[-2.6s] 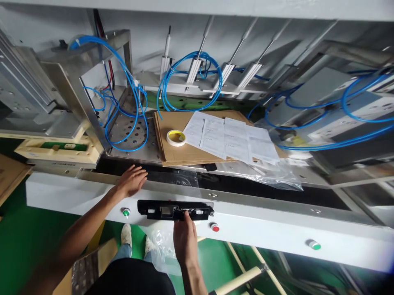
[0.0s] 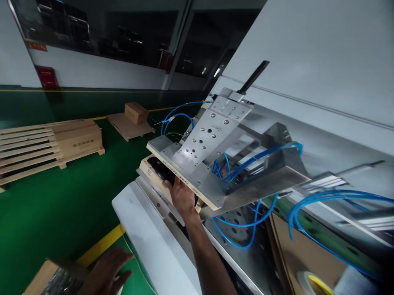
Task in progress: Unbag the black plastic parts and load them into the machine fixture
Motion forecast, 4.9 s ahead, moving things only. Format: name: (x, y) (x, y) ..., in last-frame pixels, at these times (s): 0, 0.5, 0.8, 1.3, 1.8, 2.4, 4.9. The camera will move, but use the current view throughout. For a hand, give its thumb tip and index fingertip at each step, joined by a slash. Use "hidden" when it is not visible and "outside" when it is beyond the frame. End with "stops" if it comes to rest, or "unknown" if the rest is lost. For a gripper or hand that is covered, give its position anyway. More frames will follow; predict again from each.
long black plastic part: (169, 175) (169, 179) (169, 182) (161, 183) (161, 183) (161, 183) hidden
left hand: (126, 269)/(134, 255) (137, 219)/(142, 211) (161, 181)/(159, 169) (146, 274)/(153, 256) outside outside outside

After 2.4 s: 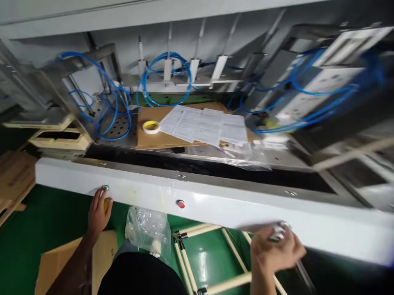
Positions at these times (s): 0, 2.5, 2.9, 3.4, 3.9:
left hand: (110, 199)/(105, 188) outside outside unknown

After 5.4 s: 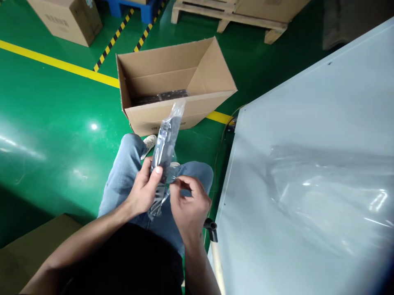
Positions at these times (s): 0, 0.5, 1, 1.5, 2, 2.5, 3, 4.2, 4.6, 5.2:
black plastic part in clear bag: (163, 157) (151, 153) (160, 168) (169, 185) (174, 180) (162, 199) (180, 177) (152, 151) (145, 154) (144, 165)
right hand: (177, 179)/(172, 180) (161, 184)/(162, 186) (178, 179)/(184, 166) (196, 166)/(192, 166) (206, 160)/(202, 160) (218, 164)/(217, 170) (232, 163)/(215, 165) (161, 184)/(162, 186) (165, 185)/(166, 183) (188, 198)/(180, 199)

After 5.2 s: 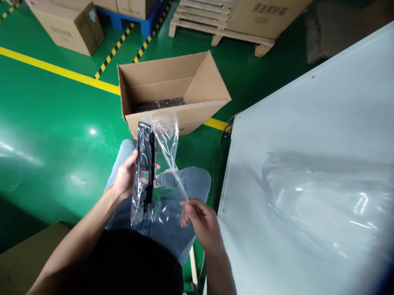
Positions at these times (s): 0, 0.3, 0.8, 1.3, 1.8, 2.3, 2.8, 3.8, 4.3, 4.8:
black plastic part in clear bag: (144, 170) (151, 181) (154, 186) (148, 184) (154, 187) (156, 189) (152, 186) (144, 183) (143, 192) (156, 171)
left hand: (140, 147)/(155, 155) (149, 156)/(161, 171) (155, 166)/(161, 171) (148, 159)/(159, 177) (162, 178)/(163, 184) (166, 194)/(161, 181) (157, 197)/(160, 185) (147, 201)/(154, 184) (147, 205)/(161, 188) (159, 186)/(158, 175)
right hand: (186, 204)/(179, 205) (189, 190)/(194, 173) (180, 180)/(190, 173) (198, 182)/(189, 186) (198, 176)/(194, 181) (209, 184)/(211, 187) (192, 170)/(188, 169) (190, 177)/(199, 159) (200, 162)/(198, 154) (228, 143)/(225, 135)

